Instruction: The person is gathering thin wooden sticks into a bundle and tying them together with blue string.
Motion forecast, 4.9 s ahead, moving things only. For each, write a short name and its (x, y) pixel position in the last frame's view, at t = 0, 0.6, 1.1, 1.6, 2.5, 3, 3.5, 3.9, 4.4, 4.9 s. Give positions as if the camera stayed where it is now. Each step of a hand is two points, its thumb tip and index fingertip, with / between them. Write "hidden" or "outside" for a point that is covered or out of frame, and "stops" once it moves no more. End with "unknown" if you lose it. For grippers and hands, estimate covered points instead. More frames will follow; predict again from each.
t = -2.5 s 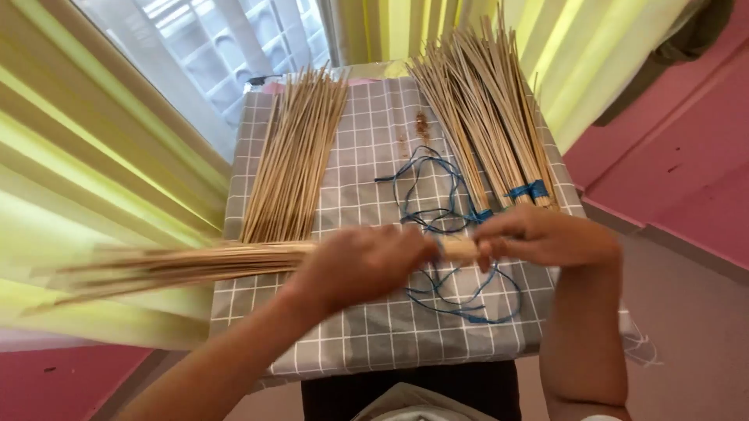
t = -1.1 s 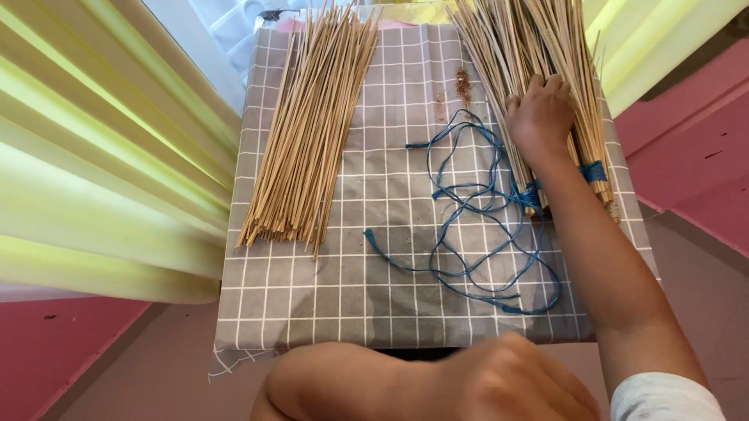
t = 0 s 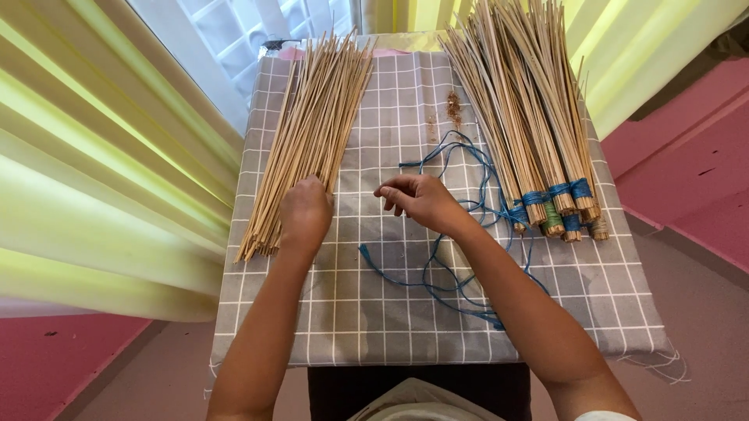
untied bunch of thin sticks: hidden (344, 124) (377, 126) (377, 119) (385, 108) (380, 117) (381, 119) (377, 118) (376, 125) (384, 139)
left hand: (324, 201)/(316, 199) (357, 159)/(354, 157) (386, 158)/(381, 146) (383, 162)/(380, 148) (387, 165)/(383, 152) (389, 165)/(385, 153) (384, 161)/(379, 149) (388, 165)/(382, 152) (390, 165)/(385, 152) (382, 163)/(377, 152)
right hand: (384, 190)/(377, 191) (386, 188)/(375, 198) (392, 186)/(388, 183) (399, 180)/(395, 181) (395, 183)/(391, 187) (386, 189)/(390, 189) (418, 167)/(405, 169) (393, 182)/(396, 182) (394, 181)/(397, 180) (412, 172)/(411, 172)

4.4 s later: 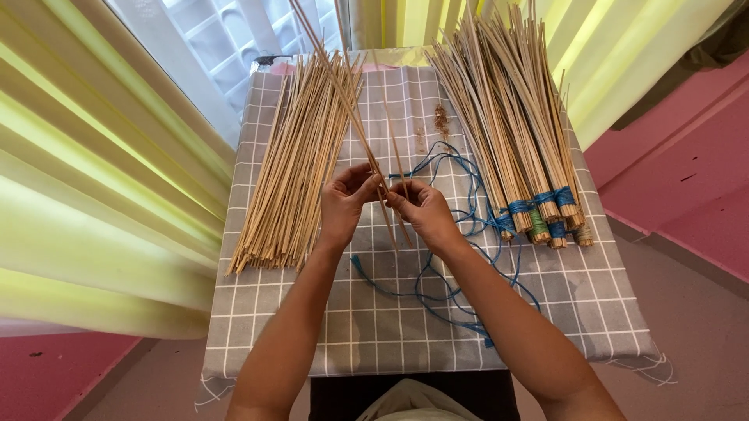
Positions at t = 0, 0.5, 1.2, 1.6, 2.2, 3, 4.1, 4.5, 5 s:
untied bunch of thin sticks: (365, 138) (373, 152) (401, 142) (402, 133) (371, 145) (399, 130) (393, 129) stops
left hand: (380, 177)/(375, 164) (372, 174)/(367, 164) (335, 184)/(330, 182) (321, 194)/(313, 195) (373, 177)/(368, 169) (328, 168)/(323, 165) (322, 195)/(312, 194) (325, 199)/(314, 193) (332, 197)/(327, 202)
right hand: (384, 192)/(387, 191) (402, 183)/(401, 182) (402, 182)/(395, 193) (404, 179)/(399, 189) (371, 201)/(374, 208) (401, 179)/(396, 192) stops

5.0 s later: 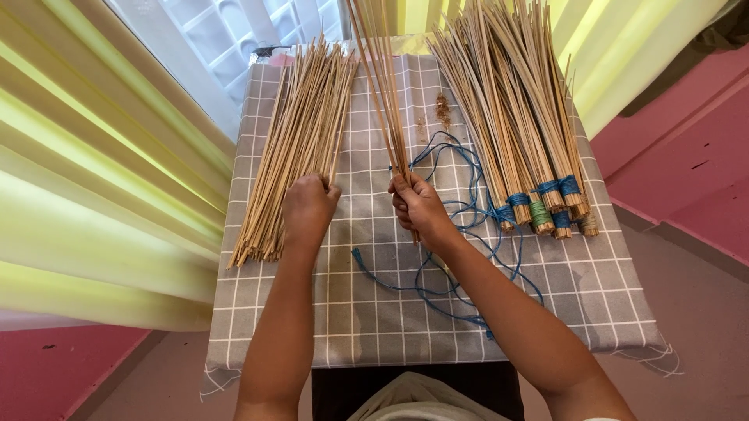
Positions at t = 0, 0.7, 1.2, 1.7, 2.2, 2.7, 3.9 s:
untied bunch of thin sticks: (391, 119) (396, 119) (392, 118) (372, 123) (405, 119) (367, 126) (428, 117)
left hand: (332, 190)/(326, 195) (324, 175)/(322, 178) (338, 155)/(332, 155) (345, 179)/(334, 180) (344, 172)/(339, 173) (346, 178)/(334, 183) (338, 195)/(319, 188)
right hand: (397, 172)/(393, 189) (400, 169)/(393, 186) (398, 172)/(388, 187) (383, 183)/(382, 196) (401, 170)/(394, 184) (380, 186)/(379, 198) (411, 166)/(407, 168)

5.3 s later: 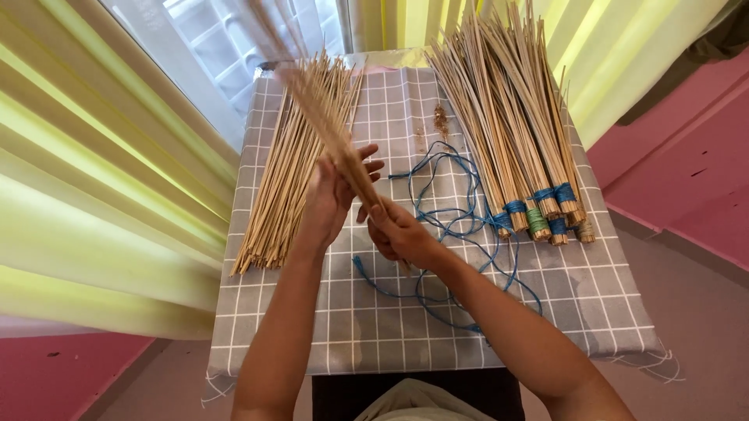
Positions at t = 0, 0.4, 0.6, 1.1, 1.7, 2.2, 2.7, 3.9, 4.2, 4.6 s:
untied bunch of thin sticks: (331, 134) (289, 120) (307, 108) (333, 109) (372, 121) (369, 120) (389, 124) (373, 132) (400, 131) (410, 129)
left hand: (315, 158)/(351, 140) (298, 136)/(325, 152) (342, 113)/(345, 136) (373, 126)/(379, 172) (408, 144)/(393, 188) (401, 153)/(393, 198) (348, 174)/(330, 184) (333, 174)/(328, 174) (327, 191)/(313, 189) (317, 170)/(312, 174)
right hand: (374, 203)/(365, 213) (387, 197)/(360, 201) (436, 166)/(412, 179) (379, 225)/(375, 181) (369, 217)/(369, 213) (374, 213)/(372, 219) (392, 195)/(402, 212) (382, 190)/(381, 214) (391, 182)/(390, 206) (397, 178)/(391, 200)

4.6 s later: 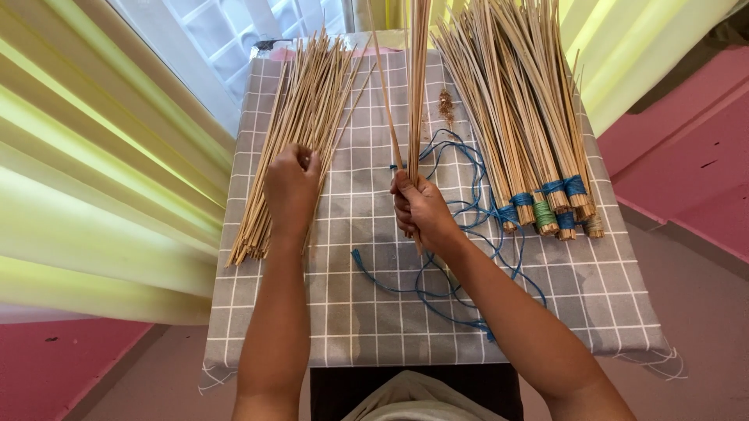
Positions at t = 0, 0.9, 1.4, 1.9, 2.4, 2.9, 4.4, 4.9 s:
untied bunch of thin sticks: (415, 117) (397, 117) (404, 116) (382, 118) (412, 117) (382, 120) (396, 116) (390, 117)
left hand: (316, 158)/(311, 162) (326, 183)/(317, 184) (347, 153)/(349, 150) (332, 182)/(318, 181) (348, 161)/(345, 160) (347, 167)/(342, 167) (351, 147)/(350, 144) (356, 148)/(352, 146)
right hand: (401, 168)/(394, 192) (387, 175)/(386, 197) (391, 171)/(377, 181) (382, 182)/(380, 194) (395, 170)/(386, 183) (381, 182)/(380, 195) (382, 178)/(383, 189) (373, 186)/(379, 194)

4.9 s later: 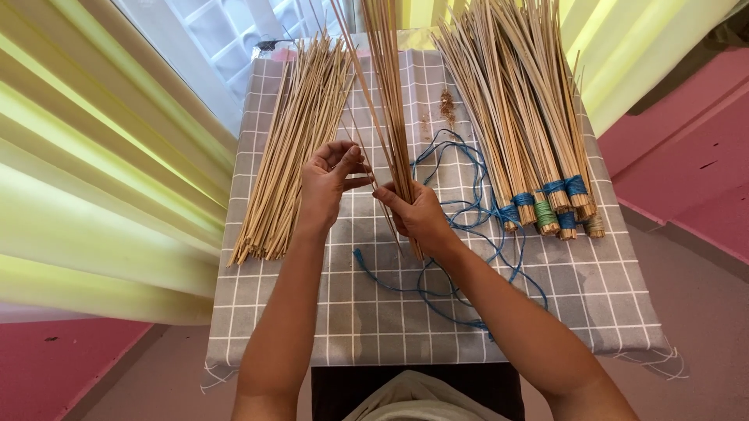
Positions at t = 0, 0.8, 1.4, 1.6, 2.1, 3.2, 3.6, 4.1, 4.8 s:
untied bunch of thin sticks: (392, 117) (402, 116) (408, 116) (408, 115) (394, 116) (385, 117) (394, 118) (405, 117) (390, 118)
left hand: (358, 148)/(354, 146) (329, 185)/(315, 184) (323, 168)/(313, 171) (331, 150)/(329, 149) (376, 158)/(370, 151) (377, 158)/(370, 152) (324, 163)/(318, 162) (316, 168)/(308, 171) (370, 157)/(366, 152)
right hand: (376, 186)/(381, 194) (391, 178)/(387, 187) (397, 174)/(388, 183) (398, 173)/(388, 182) (373, 190)/(384, 191) (379, 186)/(385, 194) (384, 181)/(392, 195) (390, 178)/(390, 188) (384, 184)/(388, 196)

